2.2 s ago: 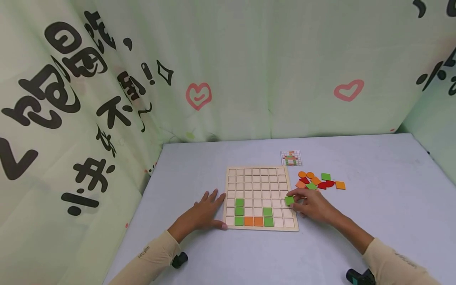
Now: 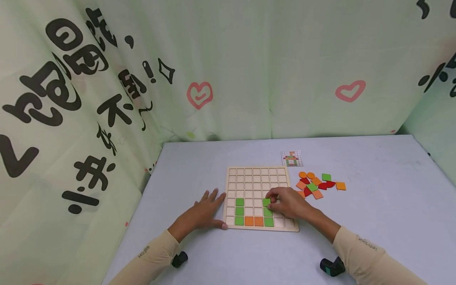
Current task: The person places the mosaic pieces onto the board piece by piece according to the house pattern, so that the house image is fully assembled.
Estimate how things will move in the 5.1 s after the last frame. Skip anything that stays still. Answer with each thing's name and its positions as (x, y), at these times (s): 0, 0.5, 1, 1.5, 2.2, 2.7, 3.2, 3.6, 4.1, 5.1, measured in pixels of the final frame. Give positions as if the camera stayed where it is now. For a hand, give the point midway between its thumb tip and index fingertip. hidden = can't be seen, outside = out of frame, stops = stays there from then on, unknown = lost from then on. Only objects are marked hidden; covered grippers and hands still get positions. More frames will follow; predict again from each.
red quarter-circle tile: (307, 192) (307, 192) (307, 192) (307, 192) (307, 192) (307, 192) (307, 192) (307, 190) (306, 190) (295, 192)
right hand: (272, 202) (272, 202) (271, 202) (272, 202) (285, 196) (303, 188) (311, 189) (309, 189) (308, 191) (298, 191)

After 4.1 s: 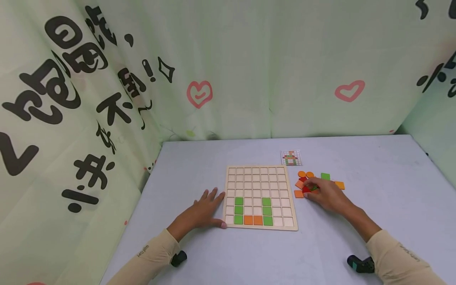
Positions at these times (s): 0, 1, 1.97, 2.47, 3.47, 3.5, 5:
red quarter-circle tile: (306, 189) (295, 191) (261, 192) (243, 190) (232, 192) stops
right hand: (307, 190) (297, 190) (266, 192) (248, 190) (237, 190) (237, 190) (244, 190)

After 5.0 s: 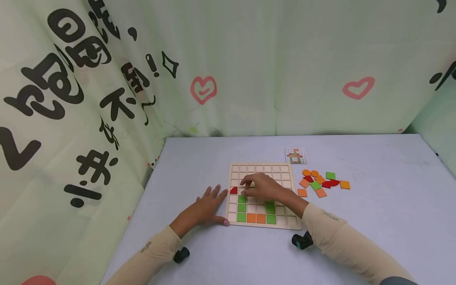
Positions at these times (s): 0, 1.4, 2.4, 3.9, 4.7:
yellow-orange square tile: (345, 184) (345, 184) (345, 184) (332, 184) (309, 187)
right hand: (247, 188) (344, 180) (348, 184) (333, 183) (312, 186)

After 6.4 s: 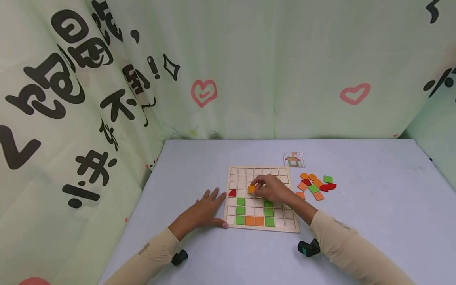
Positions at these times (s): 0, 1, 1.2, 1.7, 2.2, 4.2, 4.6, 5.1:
yellow-orange square tile: (252, 189) (241, 192) stops
right hand: (257, 189) (247, 192) (247, 192) (248, 192) (269, 193) (321, 195) (320, 193) (316, 194)

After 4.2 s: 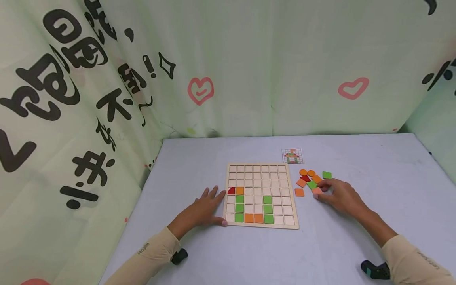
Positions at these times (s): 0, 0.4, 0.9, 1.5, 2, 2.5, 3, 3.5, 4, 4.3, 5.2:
salmon-orange square tile: (317, 192) (316, 191) (313, 191) (299, 190) (292, 188) (279, 187) (264, 188) (253, 189) (248, 190) stops
right hand: (320, 191) (319, 190) (314, 190) (303, 189) (296, 187) (284, 185) (270, 187) (259, 188) (255, 190) (254, 190) (265, 187)

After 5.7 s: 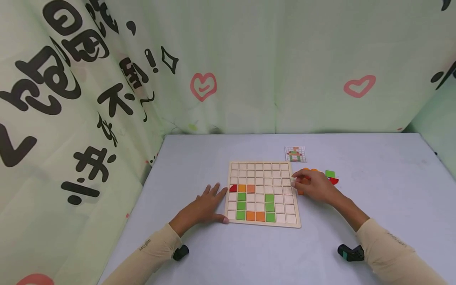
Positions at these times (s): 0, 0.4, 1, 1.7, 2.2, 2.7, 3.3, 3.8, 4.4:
orange square tile: (301, 192) (301, 192) (301, 190) (302, 192) (301, 192) (300, 189) (279, 189) (264, 189) (259, 189)
right hand: (297, 181) (304, 186) (303, 189) (304, 191) (303, 191) (304, 188) (285, 187) (270, 188) (265, 188)

